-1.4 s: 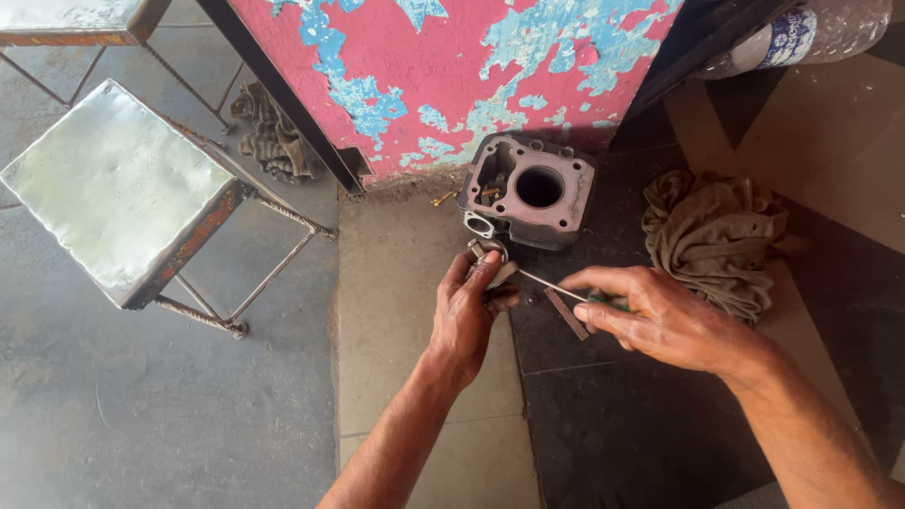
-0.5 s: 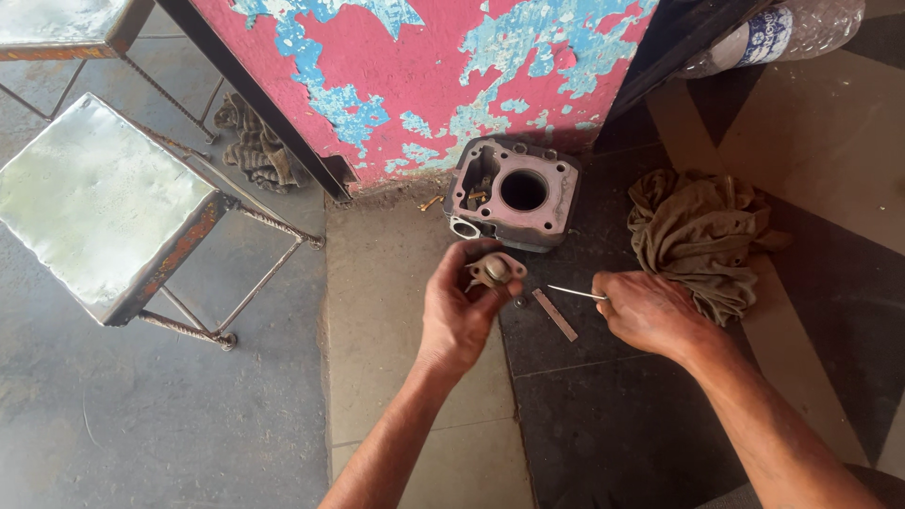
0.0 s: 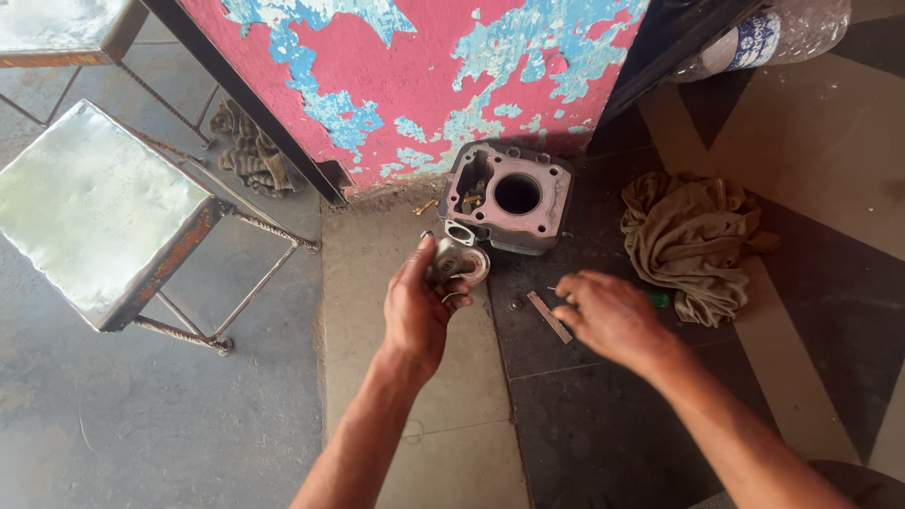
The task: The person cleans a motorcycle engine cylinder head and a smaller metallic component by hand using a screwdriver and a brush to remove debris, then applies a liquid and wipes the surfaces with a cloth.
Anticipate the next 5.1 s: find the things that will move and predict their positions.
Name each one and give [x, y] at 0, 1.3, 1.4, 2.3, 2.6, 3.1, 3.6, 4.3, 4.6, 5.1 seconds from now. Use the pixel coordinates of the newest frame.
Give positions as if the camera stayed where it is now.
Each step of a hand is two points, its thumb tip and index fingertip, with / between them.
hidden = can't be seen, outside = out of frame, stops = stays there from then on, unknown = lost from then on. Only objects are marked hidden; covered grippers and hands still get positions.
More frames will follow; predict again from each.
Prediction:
small metal chain tensioner with two-hole flange: [450, 266] [488, 306] [485, 312] [478, 317] [477, 322] [482, 322] [481, 306] [484, 280] [484, 280] [485, 273]
flat metal scraper blade: [549, 317] [536, 316] [543, 292] [553, 268] [540, 270] [515, 306] [521, 286] [522, 273] [515, 271] [505, 271]
left hand: [423, 243]/[450, 250] [463, 295]/[490, 268] [457, 292]/[492, 267] [457, 278]/[509, 279] [463, 278]/[505, 285] [465, 277]/[506, 281] [458, 285]/[486, 259] [462, 263]/[483, 260] [464, 263]/[485, 257] [474, 260]/[484, 257]
right hand: [560, 313]/[566, 299] [552, 328]/[539, 311] [547, 302]/[543, 297] [566, 282]/[548, 267] [566, 279]/[548, 263] [548, 311]/[530, 288] [545, 297]/[527, 268] [546, 292]/[535, 259] [542, 293]/[529, 259] [534, 291]/[513, 263]

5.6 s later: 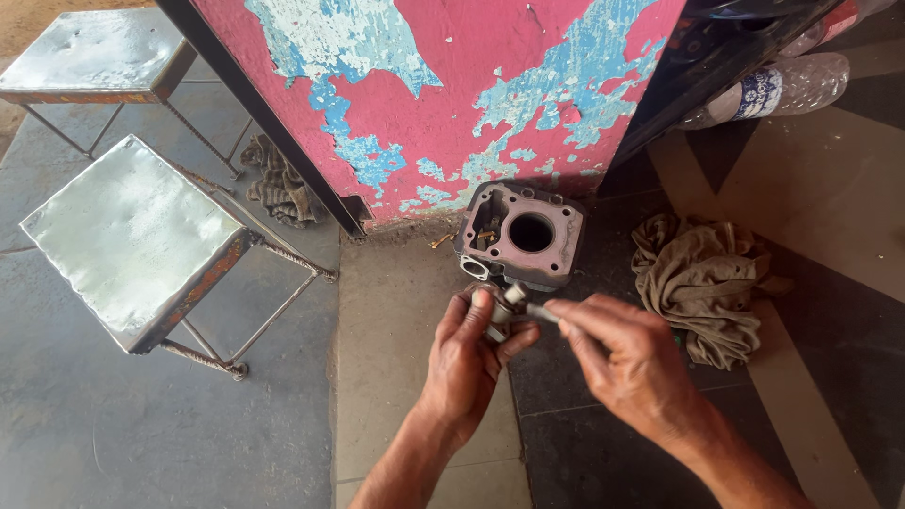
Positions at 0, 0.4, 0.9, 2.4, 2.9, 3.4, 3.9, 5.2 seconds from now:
flat metal scraper blade: [549, 315] [544, 312] [546, 317] [535, 315] [589, 281] [541, 316] stops
left hand: [477, 292]/[502, 293] [478, 295]/[519, 313] [487, 296]/[522, 321] [486, 291]/[511, 294] [489, 290]/[526, 278] [483, 286]/[524, 280] [484, 289]/[521, 275] [490, 293]/[526, 281]
right hand: [562, 324]/[544, 301] [566, 324]/[546, 298] [568, 328]/[545, 305] [551, 333]/[537, 303] [606, 294]/[597, 271] [558, 332]/[544, 306] [554, 335]/[545, 308] [549, 337]/[536, 321]

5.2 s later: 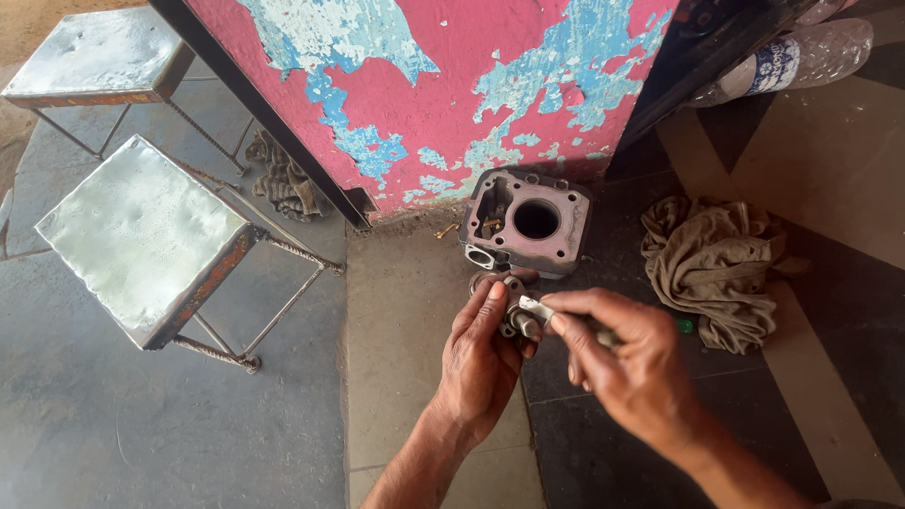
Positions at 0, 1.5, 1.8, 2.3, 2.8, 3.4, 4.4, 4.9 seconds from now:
small metal chain tensioner with two-hole flange: [518, 314] [532, 331] [534, 336] [535, 337] [535, 337] [534, 341] [522, 327] [515, 323]
flat metal scraper blade: [544, 311] [551, 325] [547, 324] [541, 322] [542, 320] [540, 323] [566, 308] [548, 316]
left hand: [494, 284]/[531, 270] [520, 295]/[549, 307] [527, 298]/[556, 318] [521, 300]/[554, 314] [523, 300]/[555, 316] [523, 304]/[548, 323] [509, 295]/[540, 315] [500, 293]/[532, 309]
right hand: [556, 328]/[542, 311] [574, 333]/[552, 317] [567, 335]/[548, 322] [569, 330]/[549, 311] [570, 323]/[549, 308] [566, 326]/[544, 308] [582, 309]/[569, 297] [561, 321]/[553, 304]

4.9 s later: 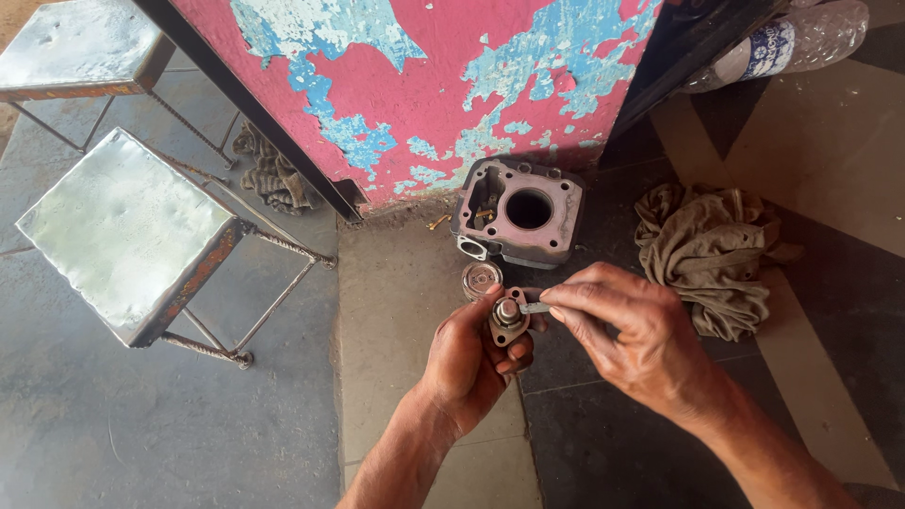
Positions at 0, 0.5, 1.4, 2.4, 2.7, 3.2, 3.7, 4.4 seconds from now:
small metal chain tensioner with two-hole flange: [508, 315] [499, 312] [504, 312] [503, 306] [501, 303] stops
left hand: [492, 286]/[525, 301] [483, 280]/[530, 287] [488, 283]/[532, 288] [481, 280]/[514, 288] [473, 282]/[503, 280] [472, 280]/[496, 273] stops
right hand: [554, 313]/[545, 296] [545, 317]/[534, 306] [547, 311]/[541, 294] [542, 321]/[532, 298] [540, 324]/[535, 300] [539, 319]/[537, 297] [529, 320]/[532, 306] [552, 310]/[543, 304]

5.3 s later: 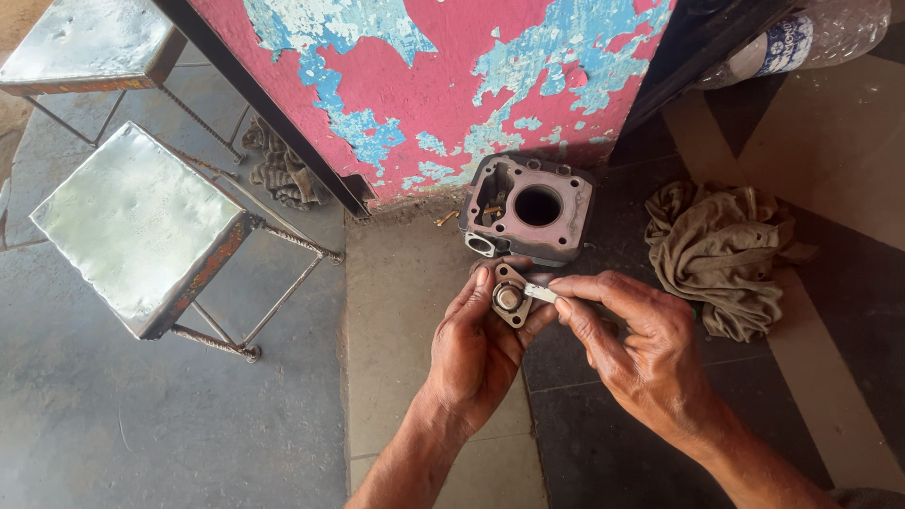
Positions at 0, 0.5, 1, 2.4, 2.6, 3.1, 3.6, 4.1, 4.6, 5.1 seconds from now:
small metal chain tensioner with two-hole flange: [509, 297] [511, 302] [514, 301] [526, 309] [523, 308] [528, 310] [528, 309] [536, 328] [539, 337] [543, 338]
flat metal scraper blade: [547, 296] [544, 305] [554, 300] [571, 288] [560, 296] [549, 300] [561, 293] [552, 310] [546, 317] [551, 322]
left hand: [481, 270]/[522, 263] [485, 273]/[524, 266] [488, 272]/[530, 267] [502, 277]/[541, 272] [499, 274]/[541, 271] [503, 280]/[543, 279] [506, 274]/[546, 279] [520, 285]/[552, 316] [522, 294]/[548, 333] [530, 298]/[551, 334]
right hand: [563, 309]/[553, 287] [562, 312]/[549, 286] [573, 309]/[556, 297] [583, 293]/[570, 280] [576, 301]/[564, 288] [562, 307]/[555, 294] [578, 301]/[565, 285] [566, 314]/[554, 299] [563, 323]/[550, 313] [571, 325]/[554, 310]

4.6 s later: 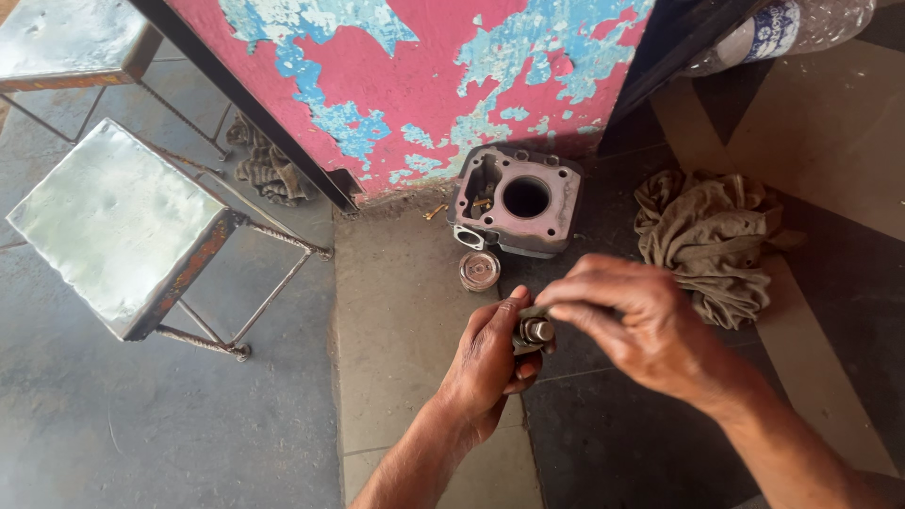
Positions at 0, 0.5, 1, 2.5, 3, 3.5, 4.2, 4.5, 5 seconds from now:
small metal chain tensioner with two-hole flange: [532, 331] [535, 333] [529, 332] [503, 303] [498, 301] [494, 300] [500, 297] [512, 299] [501, 297]
flat metal scraper blade: [537, 311] [542, 316] [553, 298] [525, 300] [534, 299] [528, 311] [535, 308] [530, 310] [521, 312]
left hand: [514, 289]/[540, 327] [522, 292]/[544, 328] [520, 292]/[558, 322] [481, 272]/[521, 280] [477, 270]/[517, 272] [473, 271]/[512, 271] [472, 270]/[501, 267] [480, 277]/[504, 268] [473, 273]/[503, 270]
right hand: [555, 317]/[541, 307] [563, 319]/[546, 304] [575, 299]/[561, 290] [539, 318]/[532, 298] [548, 310]/[541, 292] [535, 323]/[531, 308] [550, 312]/[542, 312] [513, 342]/[502, 344] [533, 328]/[528, 305]

